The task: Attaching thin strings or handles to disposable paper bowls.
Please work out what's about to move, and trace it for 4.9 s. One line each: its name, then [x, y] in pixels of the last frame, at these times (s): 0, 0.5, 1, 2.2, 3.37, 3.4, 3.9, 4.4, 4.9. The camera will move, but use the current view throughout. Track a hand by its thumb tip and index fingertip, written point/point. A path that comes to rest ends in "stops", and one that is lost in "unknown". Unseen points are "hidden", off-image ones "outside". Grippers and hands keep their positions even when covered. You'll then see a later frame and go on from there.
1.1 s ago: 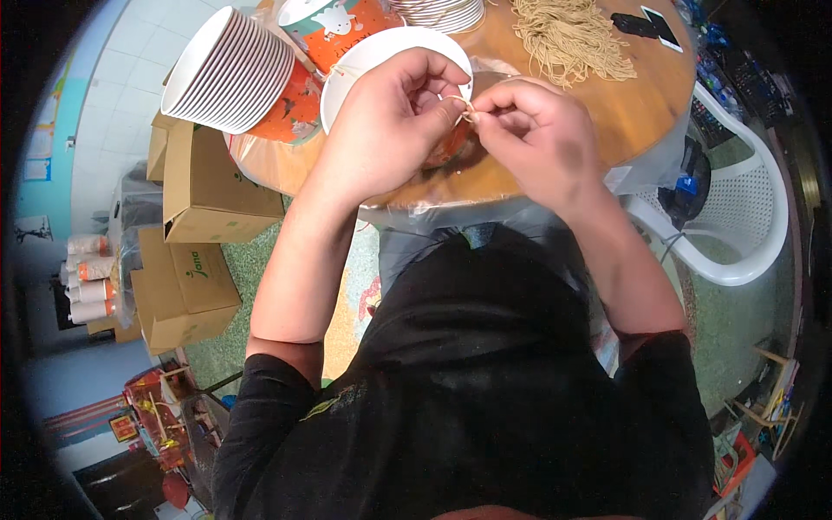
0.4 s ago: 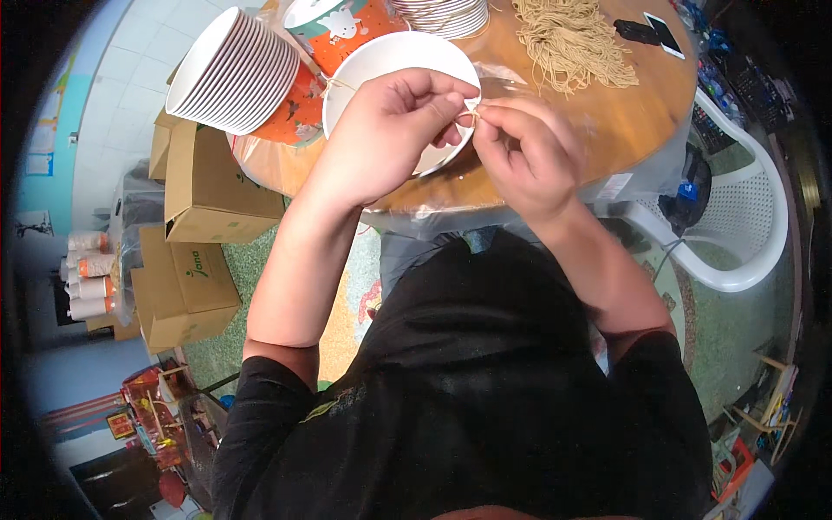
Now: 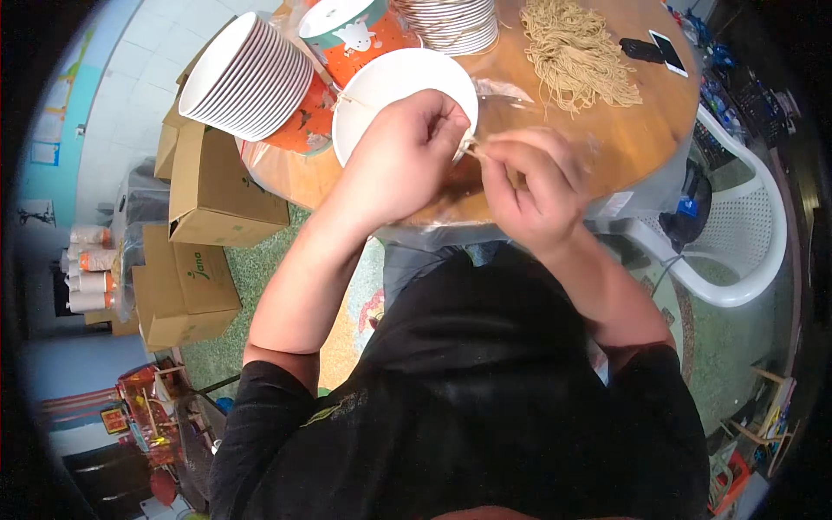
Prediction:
orange printed paper bowl: [404, 114] [412, 132] [467, 74] [328, 46] [356, 46] stops
orange printed paper bowl: [221, 65] [221, 65] [221, 65] [221, 65] [161, 71] [158, 64] [404, 82] [389, 116] [389, 111]
thin tan string: [472, 147] [483, 162] hidden hidden hidden hidden hidden hidden hidden
left hand: [466, 119]/[456, 130] [481, 203]/[467, 167] [435, 134]/[411, 108] [374, 116]/[371, 108] [350, 130]/[332, 125] [351, 130]/[333, 124] [321, 147]/[308, 136] [187, 425]/[341, 327] [434, 253]/[415, 157]
right hand: [487, 148]/[491, 145] [506, 162]/[508, 149] [493, 123]/[539, 57] [297, 31]/outside [166, 20]/[175, 17] [164, 7]/[171, 5] [469, 108]/[467, 95] [469, 149]/[467, 126] [557, 84]/[547, 74]

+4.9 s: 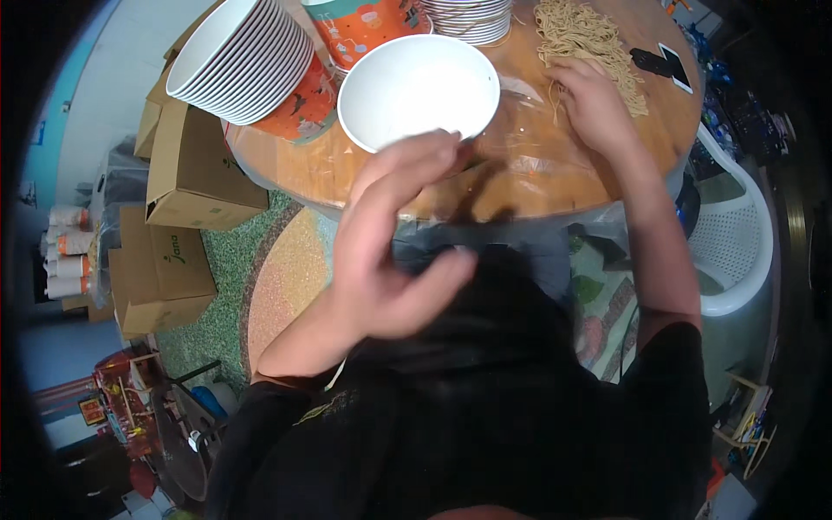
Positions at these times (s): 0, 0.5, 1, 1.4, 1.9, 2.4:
orange printed paper bowl: [419, 97] [422, 100] [412, 98] [397, 97] stops
thin tan string: hidden [556, 108] [548, 106] [509, 143] [470, 190] [468, 176]
left hand: [454, 258]/[444, 152] [409, 151]/[401, 147] [415, 164]/[425, 143] [409, 174]/[411, 146] [458, 198]/[457, 178] [444, 183]/[437, 174]
right hand: [567, 86]/[558, 75] [562, 103]/[558, 95] [560, 104]/[561, 99] [525, 148]/[533, 142] [483, 198]/[491, 186] [480, 183]/[485, 184]

